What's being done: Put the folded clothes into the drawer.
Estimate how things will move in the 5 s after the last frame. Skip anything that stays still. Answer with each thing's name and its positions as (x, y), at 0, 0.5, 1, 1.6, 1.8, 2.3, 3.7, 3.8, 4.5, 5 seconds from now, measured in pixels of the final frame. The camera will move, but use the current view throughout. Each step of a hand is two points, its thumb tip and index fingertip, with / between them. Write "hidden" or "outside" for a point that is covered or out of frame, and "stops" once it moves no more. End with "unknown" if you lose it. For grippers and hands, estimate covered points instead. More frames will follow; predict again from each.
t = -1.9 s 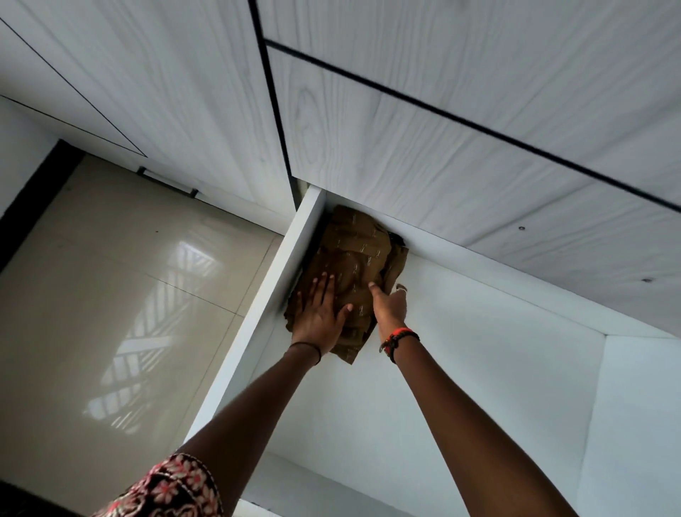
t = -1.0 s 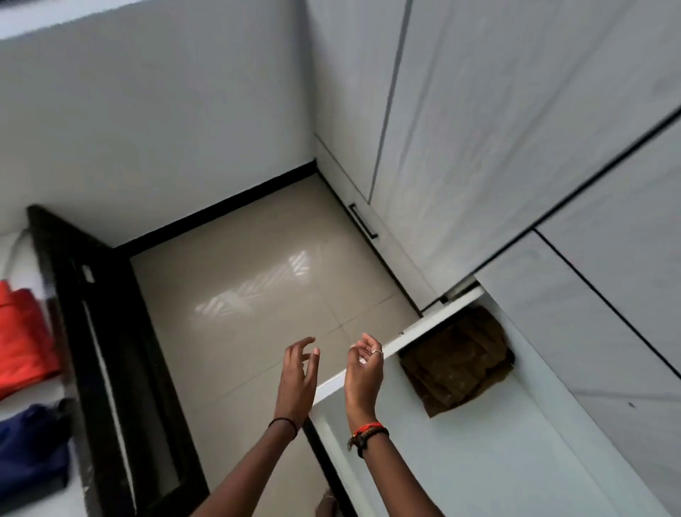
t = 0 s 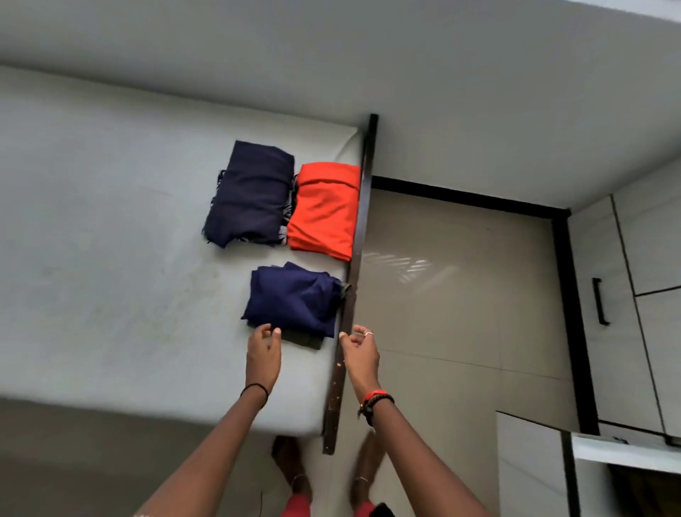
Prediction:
folded navy blue clothes stack: (295, 302) (291, 304) (294, 307) (312, 298) (340, 299) (463, 363) outside outside outside outside
left hand: (277, 331)/(273, 328) (285, 316)/(284, 328) (277, 296)/(287, 304) (292, 277)/(292, 291) (326, 278)/(323, 285) (480, 347)/(467, 345) outside outside outside outside
right hand: (340, 334)/(349, 331) (283, 288)/(301, 260) (279, 296)/(292, 285) (307, 281)/(318, 282) (341, 283)/(349, 284) (499, 360)/(490, 364) outside outside outside outside

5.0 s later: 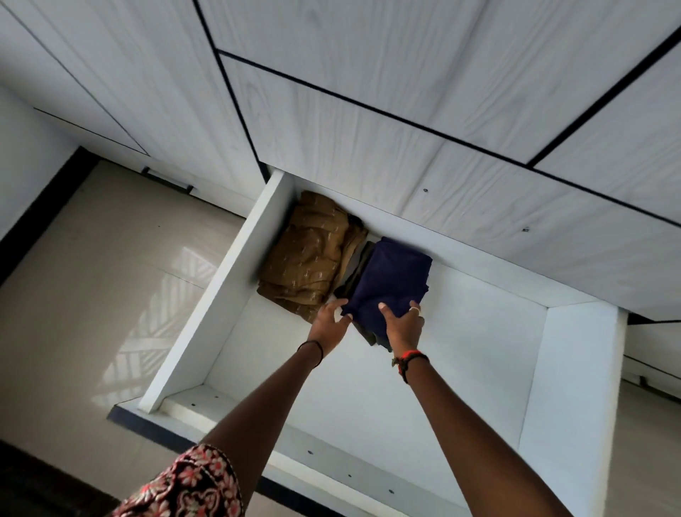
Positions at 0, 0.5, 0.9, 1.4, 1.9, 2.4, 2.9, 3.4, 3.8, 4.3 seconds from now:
left hand: (350, 315)/(346, 300) (142, 360)/(148, 353) outside outside outside outside outside outside outside outside
right hand: (381, 305)/(410, 305) (197, 344)/(232, 325) outside outside outside outside outside outside outside outside

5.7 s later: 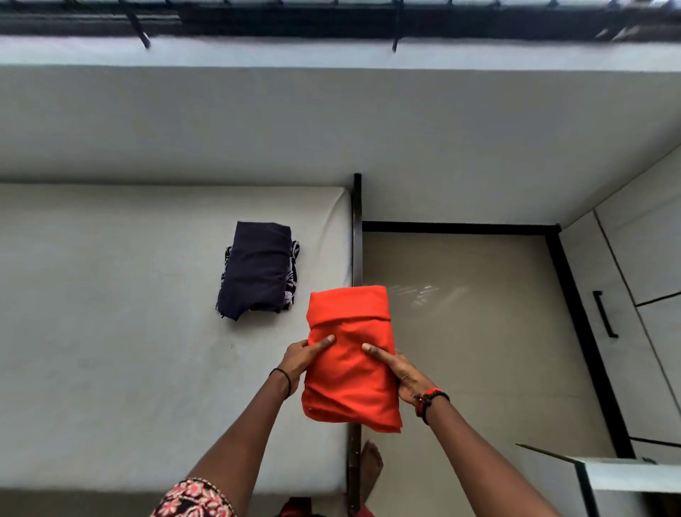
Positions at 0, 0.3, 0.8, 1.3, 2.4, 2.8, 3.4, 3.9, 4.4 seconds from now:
folded orange garment: (351, 356) (394, 366) (511, 484) outside outside outside outside outside outside
left hand: (338, 339)/(330, 345) (373, 337)/(365, 339) (501, 418)/(464, 400) outside outside outside outside outside outside
right hand: (359, 351)/(358, 349) (403, 356)/(398, 351) (533, 475)/(499, 434) outside outside outside outside outside outside

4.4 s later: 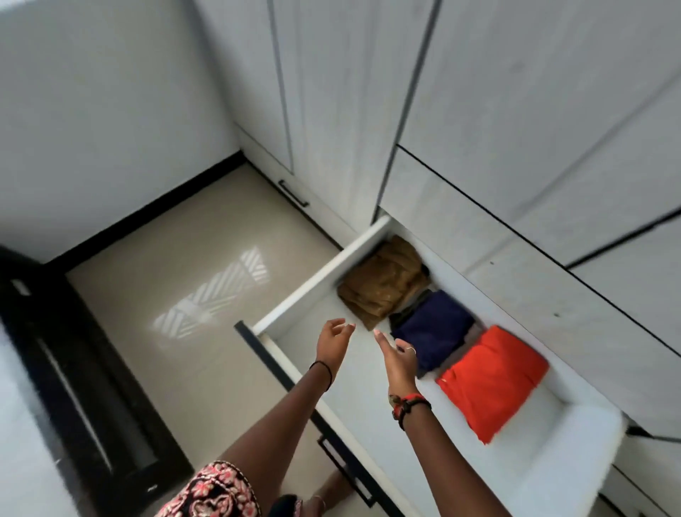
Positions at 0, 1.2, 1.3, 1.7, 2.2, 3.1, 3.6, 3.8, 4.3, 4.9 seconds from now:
left hand: (353, 326)/(347, 323) outside outside outside outside outside outside outside outside outside
right hand: (375, 331)/(392, 340) outside outside outside outside outside outside outside outside outside

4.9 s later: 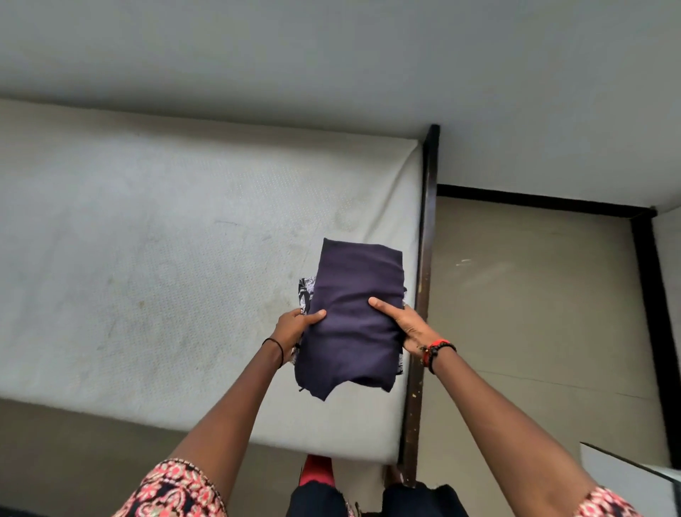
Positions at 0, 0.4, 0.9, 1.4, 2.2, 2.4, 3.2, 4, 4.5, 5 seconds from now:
folded dark purple and patterned clothes stack: (351, 318) (456, 334) (633, 396) outside outside outside outside outside stops
wide white wardrobe drawer: (635, 480) (635, 480) (635, 480) (635, 480) (635, 480) (635, 480) (635, 480) (635, 480) outside outside
left hand: (327, 314)/(316, 316) (422, 321)/(403, 320) (584, 361)/(551, 358) outside outside outside outside/(650, 497) outside outside outside
right hand: (366, 302)/(367, 298) (485, 319)/(478, 307) outside/(663, 379) outside outside outside outside outside outside outside

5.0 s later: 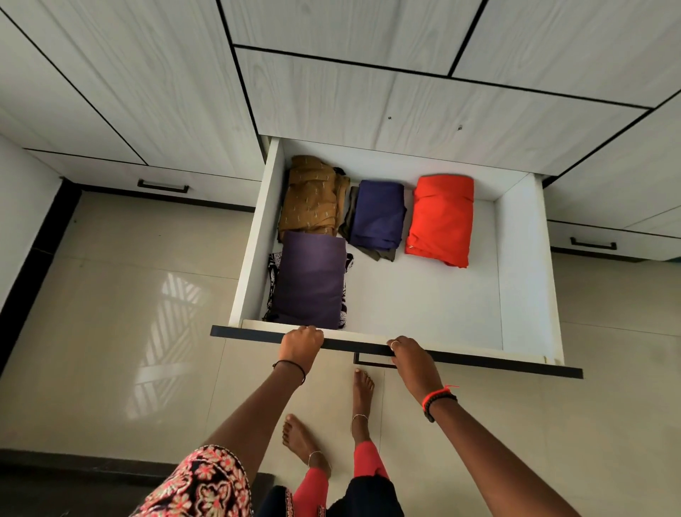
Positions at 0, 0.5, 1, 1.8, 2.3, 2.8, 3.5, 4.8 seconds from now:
wide white wardrobe drawer: (394, 261) (395, 254) (402, 230) (400, 207) (398, 192) (397, 196) (393, 185) (392, 181)
left hand: (312, 338)/(314, 337) (307, 327)/(316, 321) (316, 278)/(323, 275) (328, 233)/(334, 226) (330, 190)/(327, 204) (327, 189)/(327, 199) (303, 157)/(331, 173) (318, 132)/(331, 147)
right hand: (396, 353)/(389, 344) (403, 354)/(391, 338) (407, 292)/(392, 278) (406, 282)/(398, 259) (407, 205)/(396, 200) (421, 195)/(434, 213) (454, 164)/(451, 187) (463, 138)/(435, 157)

